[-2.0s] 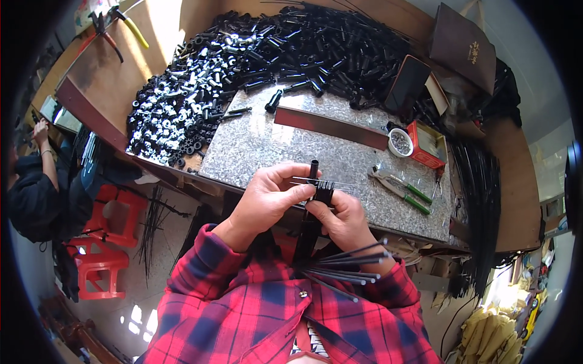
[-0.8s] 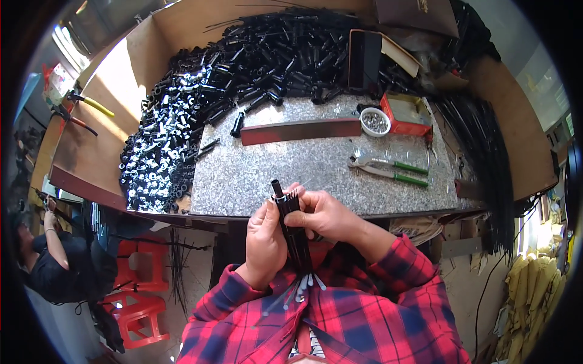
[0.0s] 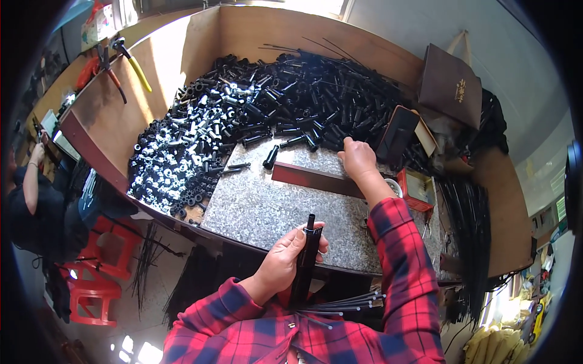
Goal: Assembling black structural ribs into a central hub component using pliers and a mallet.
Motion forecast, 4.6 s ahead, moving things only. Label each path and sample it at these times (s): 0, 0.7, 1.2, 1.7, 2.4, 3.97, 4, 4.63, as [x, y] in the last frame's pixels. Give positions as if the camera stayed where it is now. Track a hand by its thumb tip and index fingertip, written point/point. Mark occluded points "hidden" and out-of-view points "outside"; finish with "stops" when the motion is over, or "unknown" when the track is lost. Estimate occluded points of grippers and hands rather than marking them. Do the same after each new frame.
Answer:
bundle of black ribs wired to a hub: [306, 260] [316, 265] [312, 270] [312, 268] [312, 267] [300, 270] stops
black plastic tubular runner: hidden [330, 202] [328, 216] [324, 217] [322, 217] [298, 211] stops
left hand: [301, 230]/[323, 225] [313, 238]/[334, 234] [313, 240]/[334, 245] [312, 238]/[333, 245] [309, 236]/[330, 240] [287, 233]/[307, 224] [287, 233]/[307, 224] [291, 238]/[312, 229]
right hand: [344, 151]/[349, 149] [331, 212]/[324, 182] [317, 216]/[328, 191] [326, 217]/[323, 192] [319, 219]/[318, 198] [304, 250]/[300, 254] stops

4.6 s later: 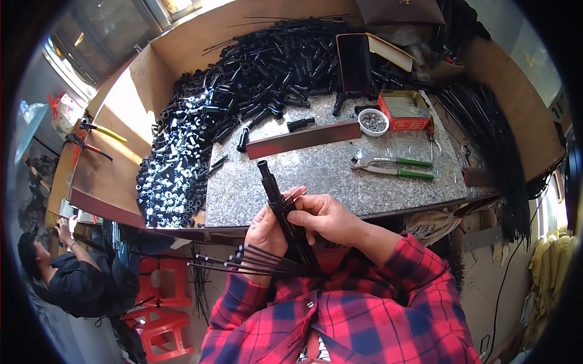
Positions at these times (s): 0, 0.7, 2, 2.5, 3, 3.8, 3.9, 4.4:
bundle of black ribs wired to a hub: [294, 237] [282, 228] [226, 231] [223, 237] [222, 231] [222, 225] [219, 224] [210, 227]
black plastic tubular runner: [270, 183] [260, 187] [211, 205] [210, 215] [205, 206] [205, 203] [201, 202] [193, 214]
left hand: [269, 206]/[292, 190] [267, 206]/[286, 186] [232, 224]/[223, 215] [222, 235]/[222, 215] [220, 228]/[217, 210] [220, 222]/[215, 200] [221, 225]/[196, 202] [218, 219]/[200, 209]
right hand: [290, 214]/[288, 221] [283, 216]/[290, 224] [239, 233]/[252, 229] [238, 235]/[251, 235] [235, 230]/[248, 230] [233, 229]/[247, 230] [227, 224]/[241, 227] [229, 228]/[233, 227]

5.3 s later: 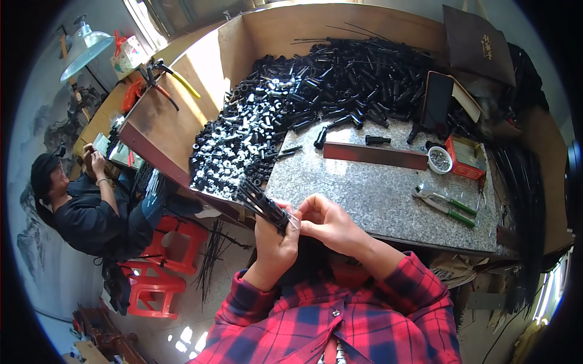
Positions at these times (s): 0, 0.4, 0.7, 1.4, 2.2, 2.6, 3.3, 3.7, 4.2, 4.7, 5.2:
bundle of black ribs wired to a hub: [278, 221] [286, 221] [284, 218] [291, 226] [293, 224] [301, 238] [313, 229] [309, 221] [314, 221] [323, 225] [299, 220]
black plastic tubular runner: [268, 208] [281, 213] [279, 209] [284, 219] [286, 217] [297, 233] [313, 223] [305, 214] [314, 216] [325, 221] [297, 215]
green-handled pincer pliers: [444, 204] [444, 204] [439, 203] [419, 191] [373, 217] [365, 251] [370, 254] [365, 246] [378, 243] [379, 244] [389, 230]
left hand: [297, 214]/[286, 207] [317, 221]/[307, 217] [314, 215]/[303, 214] [327, 230]/[307, 216] [334, 245]/[300, 208] [319, 276]/[320, 220] [334, 273]/[334, 213] [338, 255]/[325, 206] [337, 263]/[329, 211] [354, 263]/[332, 217] [309, 242]/[317, 219]
right hand: [299, 223]/[300, 215] [422, 209]/[427, 199] [443, 217]/[451, 208] [421, 218]/[433, 213] [386, 221]/[397, 209] [380, 269]/[383, 254] [387, 280]/[369, 270] [371, 265]/[375, 260] [395, 247]/[403, 230] [397, 249]/[403, 233] [394, 254]/[413, 237]

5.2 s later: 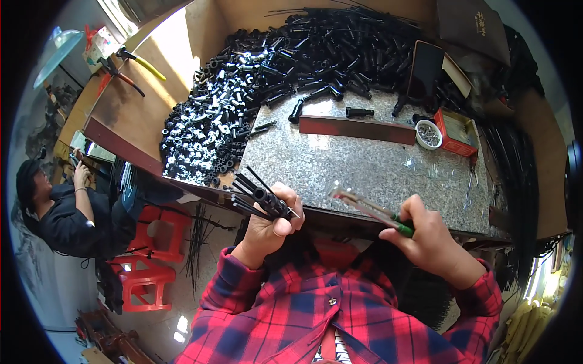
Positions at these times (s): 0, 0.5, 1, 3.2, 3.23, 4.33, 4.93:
bundle of black ribs wired to a hub: [271, 207] [270, 212] [279, 210] [299, 216] [300, 216] [287, 208] [279, 217]
black plastic tubular runner: [268, 201] [268, 206] [279, 204] [308, 212] [309, 211] [293, 202] [283, 214]
green-handled pincer pliers: [375, 213] [370, 203] [362, 208] [361, 243] [361, 240] [395, 185] [411, 125]
left hand: [282, 232]/[292, 203] [290, 240]/[292, 218] [315, 245]/[296, 212] [327, 254]/[327, 224] [328, 253]/[327, 222] [331, 233]/[314, 191] [325, 239]/[301, 188]
right hand: [382, 239]/[403, 221] [398, 205]/[414, 196] [395, 198]/[404, 196] [381, 275]/[382, 259] [381, 265]/[379, 243] [390, 199]/[399, 196] [431, 138]/[432, 130]

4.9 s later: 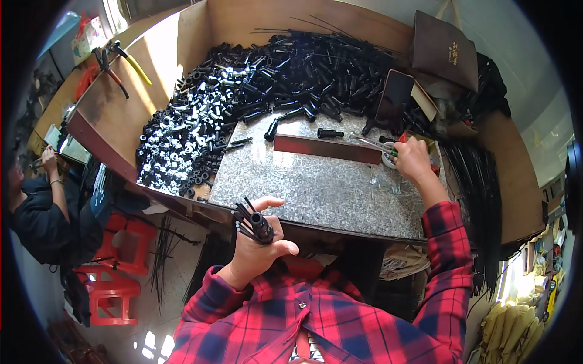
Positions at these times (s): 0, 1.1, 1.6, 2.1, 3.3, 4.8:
bundle of black ribs wired to a hub: [256, 228] [268, 226] [292, 233] [294, 234] [244, 221] [246, 224]
black plastic tubular runner: [260, 225] [271, 223] [298, 229] [302, 228] [244, 216] [247, 217]
green-handled pincer pliers: [378, 147] [386, 134] [335, 226] [346, 228] [305, 203] [308, 237]
left hand: [299, 248]/[277, 202] [309, 245]/[290, 203] [326, 257]/[303, 202] [324, 260]/[305, 204] [275, 251]/[272, 201] [290, 240]/[270, 210]
right hand: [396, 159]/[397, 151] [396, 152]/[400, 152] [310, 241]/[309, 230] [308, 243]/[310, 236] [311, 242]/[307, 226] [336, 245]/[315, 209]

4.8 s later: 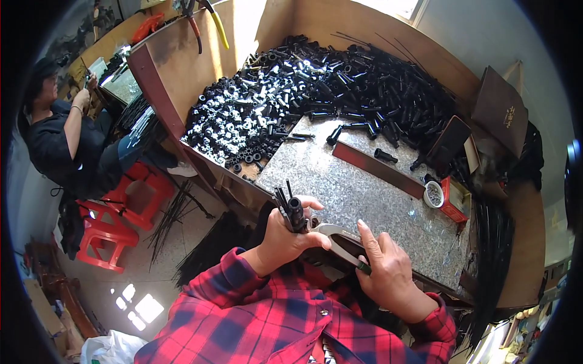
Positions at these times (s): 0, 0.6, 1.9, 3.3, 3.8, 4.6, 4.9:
bundle of black ribs wired to a hub: [292, 216] [292, 220] [287, 225] [242, 178] [272, 195] [289, 224] [284, 200]
black plastic tubular runner: [296, 209] [296, 216] [289, 222] [234, 165] [271, 186] [291, 220] [283, 192]
green-handled pincer pliers: [348, 246] [349, 243] [351, 252] [395, 228] [391, 222] [357, 256] [358, 231]
left hand: [331, 244]/[320, 210] [326, 258]/[323, 225] [318, 264]/[318, 224] [250, 177]/[264, 159] [313, 222]/[298, 185] [329, 260]/[320, 233] [289, 219]/[313, 197]
right hand: [367, 260]/[364, 221] [376, 257]/[363, 218] [380, 264]/[364, 233] [376, 256]/[385, 250] [393, 242]/[404, 237] [361, 279]/[369, 239] [360, 262]/[371, 222]

